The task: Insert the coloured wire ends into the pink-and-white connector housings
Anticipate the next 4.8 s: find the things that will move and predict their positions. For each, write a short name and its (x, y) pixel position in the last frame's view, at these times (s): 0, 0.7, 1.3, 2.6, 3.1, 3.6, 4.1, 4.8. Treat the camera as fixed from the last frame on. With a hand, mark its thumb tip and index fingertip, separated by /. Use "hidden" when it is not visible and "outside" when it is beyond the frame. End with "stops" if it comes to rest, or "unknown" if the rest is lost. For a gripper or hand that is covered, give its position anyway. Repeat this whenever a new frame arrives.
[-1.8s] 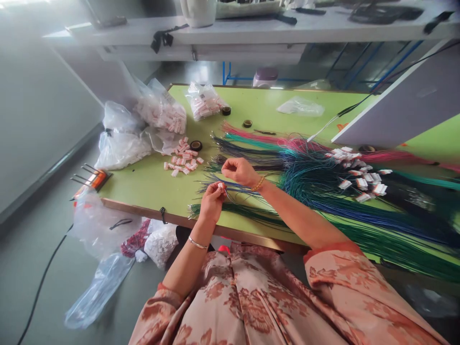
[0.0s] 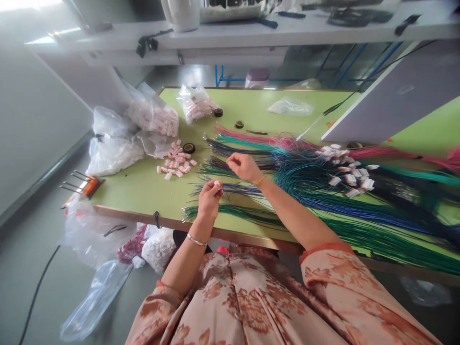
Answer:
pink-and-white connector housing: (217, 184) (218, 186) (217, 181) (222, 179) (223, 179) (227, 177) (226, 169) (226, 171)
grey wire: hidden (259, 157) (257, 163) (263, 177) (263, 179) (264, 178) hidden hidden
left hand: (221, 182)/(217, 182) (220, 184)/(217, 184) (220, 180)/(216, 179) (226, 178)/(222, 176) (227, 177)/(223, 177) (230, 176)/(226, 176) (229, 169)/(226, 168) (228, 171)/(227, 171)
right hand: (229, 165)/(227, 168) (233, 152)/(231, 152) (219, 163)/(220, 164) (230, 182)/(232, 183) (230, 181)/(230, 184) (230, 181)/(233, 184) (232, 149)/(231, 150) (232, 141)/(233, 143)

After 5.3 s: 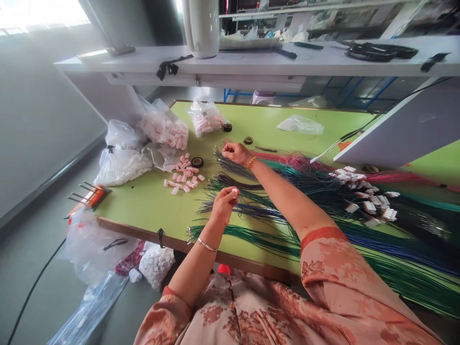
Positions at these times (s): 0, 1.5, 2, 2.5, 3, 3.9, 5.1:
grey wire: (264, 161) (269, 190) (269, 190) hidden hidden hidden hidden
teal wire: hidden hidden hidden hidden (281, 163) (273, 159) (274, 182)
right hand: (224, 154)/(225, 155) (235, 190)/(236, 192) (236, 189)/(235, 191) (247, 163)/(245, 165) (253, 157)/(251, 159) (237, 148)/(236, 149) (240, 187)/(241, 188)

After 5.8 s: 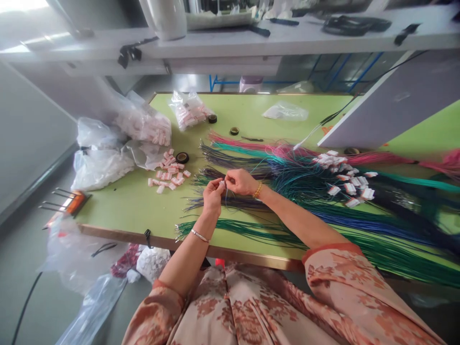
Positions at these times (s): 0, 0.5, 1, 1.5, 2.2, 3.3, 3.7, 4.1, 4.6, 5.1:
pink-and-white connector housing: (222, 182) (222, 183) (223, 183) (223, 182) (222, 183) (222, 182) (222, 182) (225, 182) (225, 182) (248, 158)
teal wire: (259, 177) (254, 168) (252, 171) (251, 170) (250, 173) hidden hidden hidden hidden hidden
pink wire: hidden hidden (263, 144) (261, 144) (257, 141) (258, 157) (258, 158) (257, 159) (258, 160) (278, 151)
left hand: (227, 182)/(222, 180) (224, 180)/(221, 179) (225, 180)/(222, 179) (225, 180)/(222, 180) (225, 180)/(222, 180) (226, 181)/(221, 178) (226, 181)/(222, 179) (228, 182)/(223, 180) (228, 182)/(223, 181) (214, 177)/(215, 172)
right hand: (227, 183)/(227, 186) (241, 138)/(239, 138) (237, 141)/(236, 141) (234, 138)/(234, 138) (223, 131)/(222, 132) (229, 183)/(231, 183) (231, 183)/(232, 183) (228, 184)/(229, 184) (229, 184)/(229, 184) (249, 169)/(249, 157)

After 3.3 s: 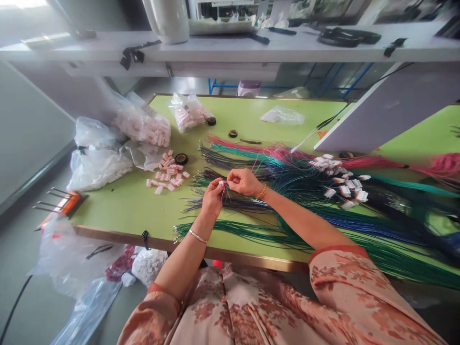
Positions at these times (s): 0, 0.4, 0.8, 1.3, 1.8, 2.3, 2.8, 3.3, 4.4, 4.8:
pink-and-white connector housing: (221, 183) (221, 184) (223, 184) (224, 184) (247, 161) (312, 159) hidden hidden hidden hidden
pink-and-white connector housing: hidden hidden hidden hidden hidden hidden hidden hidden (165, 183) (170, 194)
pink-and-white connector housing: hidden hidden hidden hidden hidden hidden hidden (156, 194) (145, 199) (145, 199)
pink wire: (257, 159) (256, 160) (255, 162) (257, 162) (276, 154) hidden hidden hidden hidden hidden
green wire: hidden hidden hidden hidden hidden hidden hidden (262, 234) (245, 226) (247, 227)
left hand: (225, 183)/(220, 180) (225, 182)/(220, 180) (227, 183)/(222, 182) (227, 184)/(222, 182) (213, 178)/(214, 174) (211, 180)/(212, 175) (193, 174)/(207, 172) (158, 198)/(162, 193) (174, 189)/(176, 186) (176, 199)/(175, 189)
right hand: (228, 184)/(230, 185) (230, 184)/(231, 184) (227, 185)/(228, 186) (228, 185)/(228, 186) (248, 171)/(248, 159) (312, 165)/(313, 160) (259, 193)/(256, 191) (220, 218)/(219, 219) (190, 213)/(189, 210) (192, 213)/(195, 213)

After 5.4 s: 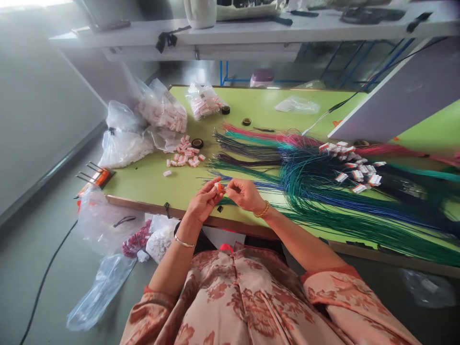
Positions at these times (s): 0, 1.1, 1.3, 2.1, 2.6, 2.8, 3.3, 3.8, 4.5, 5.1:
pink-and-white connector housing: (219, 188) (219, 193) (218, 194) (213, 195) (210, 190) (216, 187) (222, 187) (226, 186) (220, 186) (219, 186)
green wire: (272, 210) (270, 214) (270, 213) (256, 206) hidden hidden hidden hidden hidden hidden
blue wire: hidden hidden hidden (262, 186) (264, 189) (269, 192) (274, 195) (276, 195) hidden hidden
left hand: (217, 188)/(219, 179) (222, 193)/(220, 190) (221, 194)/(218, 191) (215, 194)/(214, 191) (212, 189)/(211, 186) (217, 188)/(215, 183) (224, 187)/(221, 183) (229, 185)/(226, 183) (223, 184)/(220, 182) (222, 183)/(220, 182)
right hand: (227, 191)/(230, 195) (224, 201)/(225, 205) (223, 197)/(225, 203) (221, 175)/(219, 176) (217, 185)/(218, 186) (224, 191)/(225, 193) (229, 192)/(231, 194) (231, 190)/(234, 194) (233, 166)/(232, 167) (235, 164)/(234, 163)

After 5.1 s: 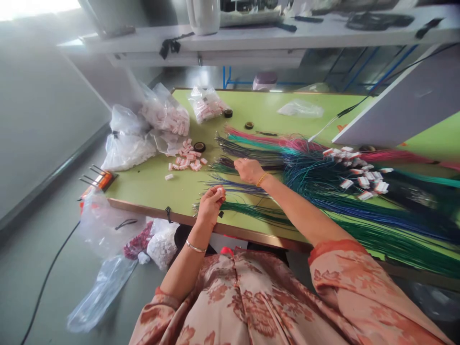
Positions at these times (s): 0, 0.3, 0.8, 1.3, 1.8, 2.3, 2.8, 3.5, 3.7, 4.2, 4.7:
dark green wire: (270, 179) (266, 176) (270, 169) (273, 185) (278, 194) (279, 196) (278, 197) hidden hidden hidden hidden
black wire: hidden hidden hidden hidden hidden hidden hidden hidden (288, 176) (284, 175) (278, 170)
right hand: (237, 168)/(236, 167) (229, 170)/(227, 171) (229, 160)/(230, 162) (228, 182)/(230, 183) (235, 192)/(236, 194) (235, 193)/(238, 195) (233, 191)/(235, 195) (252, 168)/(250, 171) (256, 170)/(255, 172) (249, 170)/(249, 170) (240, 165)/(239, 166)

